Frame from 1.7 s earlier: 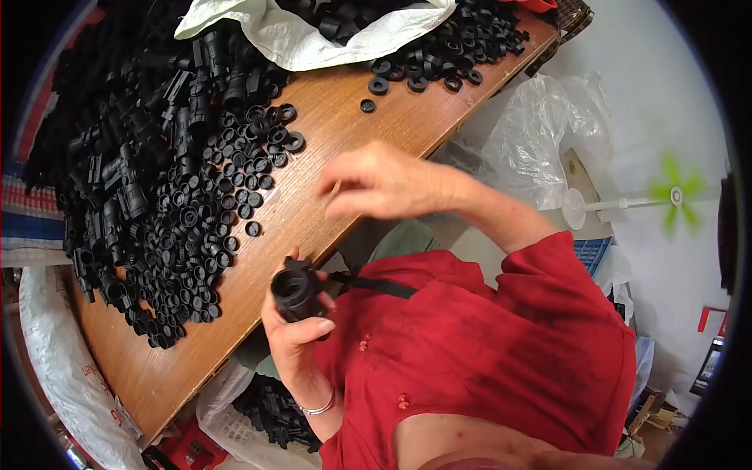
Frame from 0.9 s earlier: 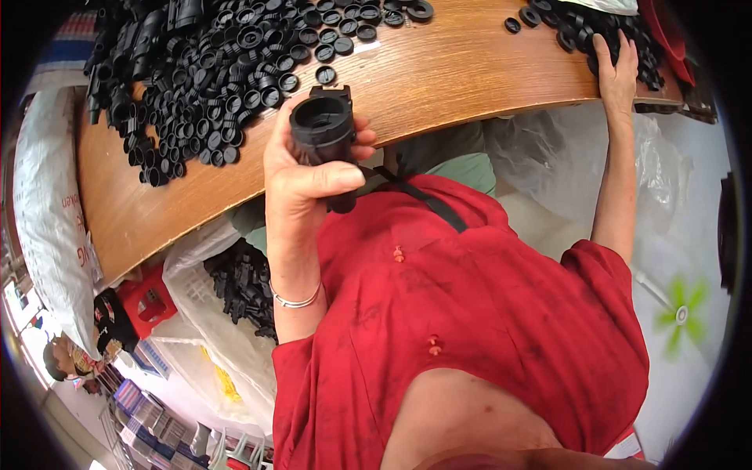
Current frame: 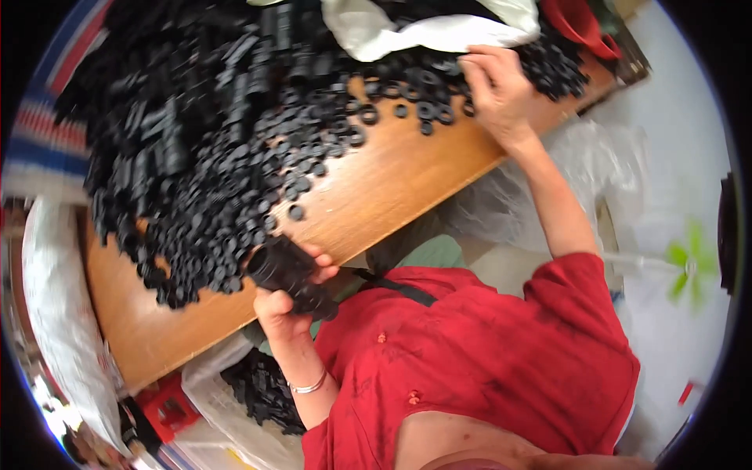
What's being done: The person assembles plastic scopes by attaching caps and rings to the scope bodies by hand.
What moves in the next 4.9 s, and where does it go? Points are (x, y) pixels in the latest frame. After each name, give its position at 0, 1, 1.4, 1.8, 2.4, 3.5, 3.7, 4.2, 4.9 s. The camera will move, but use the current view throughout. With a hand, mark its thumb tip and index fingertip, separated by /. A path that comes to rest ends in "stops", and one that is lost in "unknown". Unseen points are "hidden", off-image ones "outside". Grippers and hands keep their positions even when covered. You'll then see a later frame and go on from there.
black plastic scope body: (289, 275) (308, 255) (317, 257) (311, 271) (289, 295) (325, 295) (338, 298) (350, 313) (365, 295)
wide black scope hood: hidden hidden (343, 198) (340, 209) (267, 251) (340, 278) (349, 282) (343, 269) (356, 256)
left hand: (291, 301)/(297, 239) (307, 266)/(317, 215) (327, 280)/(318, 215) (336, 294)/(312, 225) (327, 320)/(285, 256) (363, 320)/(338, 263) (372, 317)/(337, 267) (348, 306)/(334, 277) (360, 285)/(345, 276)

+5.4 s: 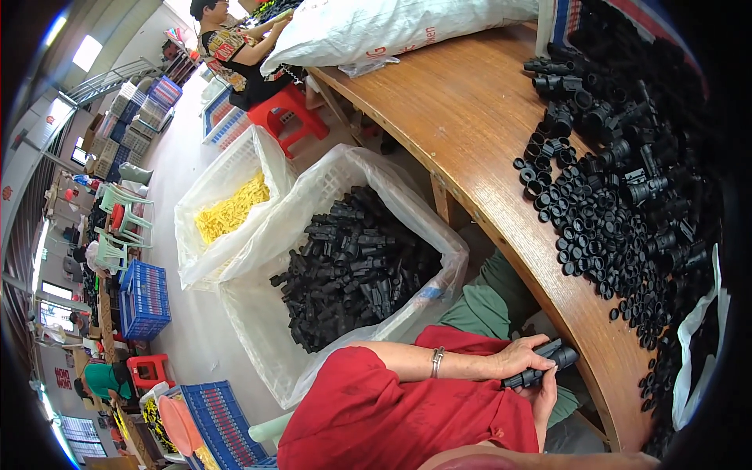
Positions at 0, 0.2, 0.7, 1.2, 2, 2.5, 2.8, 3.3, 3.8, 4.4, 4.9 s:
black plastic scope body: (531, 368) (537, 369) (532, 375) (523, 381) (517, 393) (534, 383) (541, 383) (539, 382) (538, 376) (530, 307) (535, 355)
wide black scope hood: (565, 357) (567, 359) (558, 366) (546, 379) (535, 387) (560, 372) (566, 375) (564, 374) (569, 369) (559, 254) (576, 331)
left hand: (552, 366)/(553, 353) (556, 367)/(553, 358) (548, 372)/(544, 366) (537, 383)/(548, 367) (537, 388)/(543, 374) (553, 377)/(555, 367) (557, 377)/(556, 368) (558, 375)/(555, 371) (559, 371)/(558, 364) (533, 263)/(563, 294) (554, 322)/(555, 345)
right hand: (560, 366)/(540, 358) (562, 368)/(544, 360) (553, 374)/(536, 366) (537, 390)/(526, 373) (523, 400)/(518, 386) (559, 382)/(545, 373) (566, 384)/(552, 370) (564, 382)/(546, 373) (557, 379)/(548, 366) (593, 324)/(600, 303) (569, 345)/(582, 317)

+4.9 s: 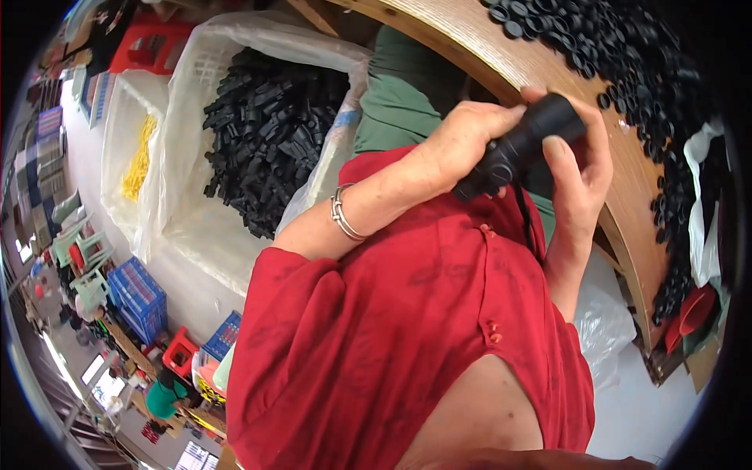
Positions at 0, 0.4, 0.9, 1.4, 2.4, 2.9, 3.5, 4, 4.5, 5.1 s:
black plastic scope body: (503, 161) (375, 94) hidden hidden hidden hidden hidden hidden hidden hidden
wide black scope hood: (555, 120) (401, 54) hidden hidden hidden hidden hidden hidden hidden hidden
black plastic scope body: hidden hidden hidden hidden (564, 110) (558, 164) (555, 146) (569, 114) (551, 104) (544, 95)
left hand: (515, 110)/(528, 143) (373, 59)/(391, 77) (289, 48)/(277, 41) unknown
right hand: (552, 141)/(557, 98) (579, 141)/(574, 112) (577, 136)/(565, 121) (567, 140)/(557, 123) (605, 129)/(616, 102) (596, 165)/(599, 115) (649, 176)/(650, 164) (703, 166)/(703, 167) (705, 294)/(705, 291) (693, 256)/(688, 262)

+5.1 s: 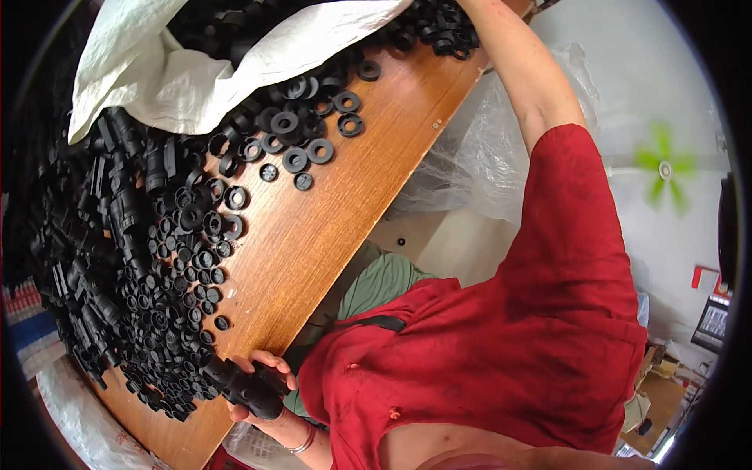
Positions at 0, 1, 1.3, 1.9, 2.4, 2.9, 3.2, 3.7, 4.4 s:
black plastic scope body: (247, 388) (256, 382) (256, 382) (265, 379) (265, 359) (273, 367) (277, 366) (288, 363) (286, 366)
ribbed black plastic sleeve: hidden hidden hidden hidden (283, 169) (265, 209) (257, 230) (256, 221) (267, 316)
left hand: (238, 418)/(249, 366) (249, 419)/(263, 359) (257, 420)/(268, 357) (267, 411)/(265, 345) (264, 390)/(268, 322) (285, 396)/(271, 331) (321, 391)/(279, 348) (330, 379)/(290, 358) (322, 373)/(272, 362)
right hand: outside outside outside (213, 173)/(209, 153) (262, 137)/(256, 90) (276, 214)/(268, 190) (275, 226)/(270, 222) (270, 241)/(258, 225) (283, 356)/(240, 324)

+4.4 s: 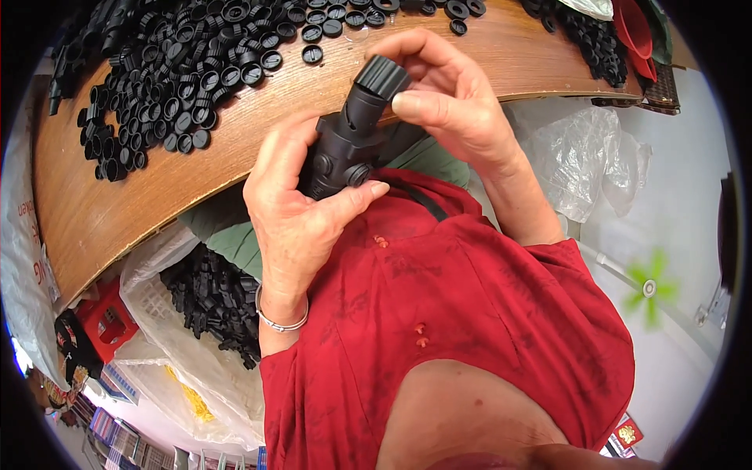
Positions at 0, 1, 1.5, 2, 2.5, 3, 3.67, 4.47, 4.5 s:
black plastic scope body: (345, 147) (335, 190) (323, 196) (329, 198) (329, 171) (329, 169) (355, 149) (363, 59) (364, 63)
ribbed black plastic sleeve: (383, 78) (337, 156) (318, 155) (323, 149) (315, 115) (324, 113) (320, 84) (343, 82) (344, 84)
small black end ring: hidden hidden (396, 13) (363, 79) (337, 102) (346, 90) (335, 91) (323, 93) (326, 95)
left hand: (378, 184)/(333, 131) (383, 227)/(319, 135) (376, 222)/(309, 135) (360, 227)/(318, 133) (339, 183)/(314, 106) (352, 180)/(312, 100) (351, 143)/(319, 94) (347, 103)/(326, 82) (348, 103)/(328, 82)
right hand: (405, 103)/(377, 46) (364, 33)/(361, 26) (418, 19)/(415, 13) (382, 73)/(379, 76) (363, 63)/(367, 59) (357, 103)/(344, 82) (363, 204)/(352, 142) (365, 82)/(332, 4) (365, 82)/(327, 4)

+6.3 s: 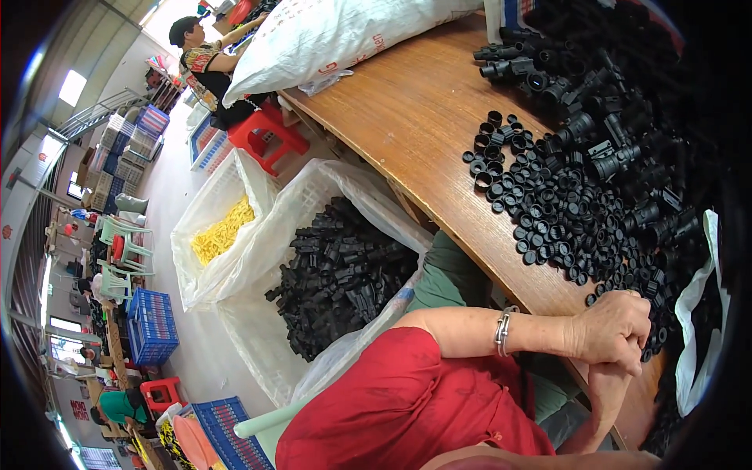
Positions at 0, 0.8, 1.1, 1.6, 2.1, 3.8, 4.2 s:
black plastic scope body: hidden hidden hidden hidden (605, 339) (581, 330) (576, 325)
left hand: (629, 375)/(632, 346) (629, 370)/(626, 348) (632, 373)/(625, 355) (623, 382)/(645, 330) (579, 333)/(605, 303) unknown
right hand: (607, 337)/(630, 306) (602, 328)/(623, 299) (605, 330)/(624, 299) (600, 340)/(620, 307) (601, 344)/(622, 316) (607, 327)/(626, 296) (605, 321)/(624, 298)

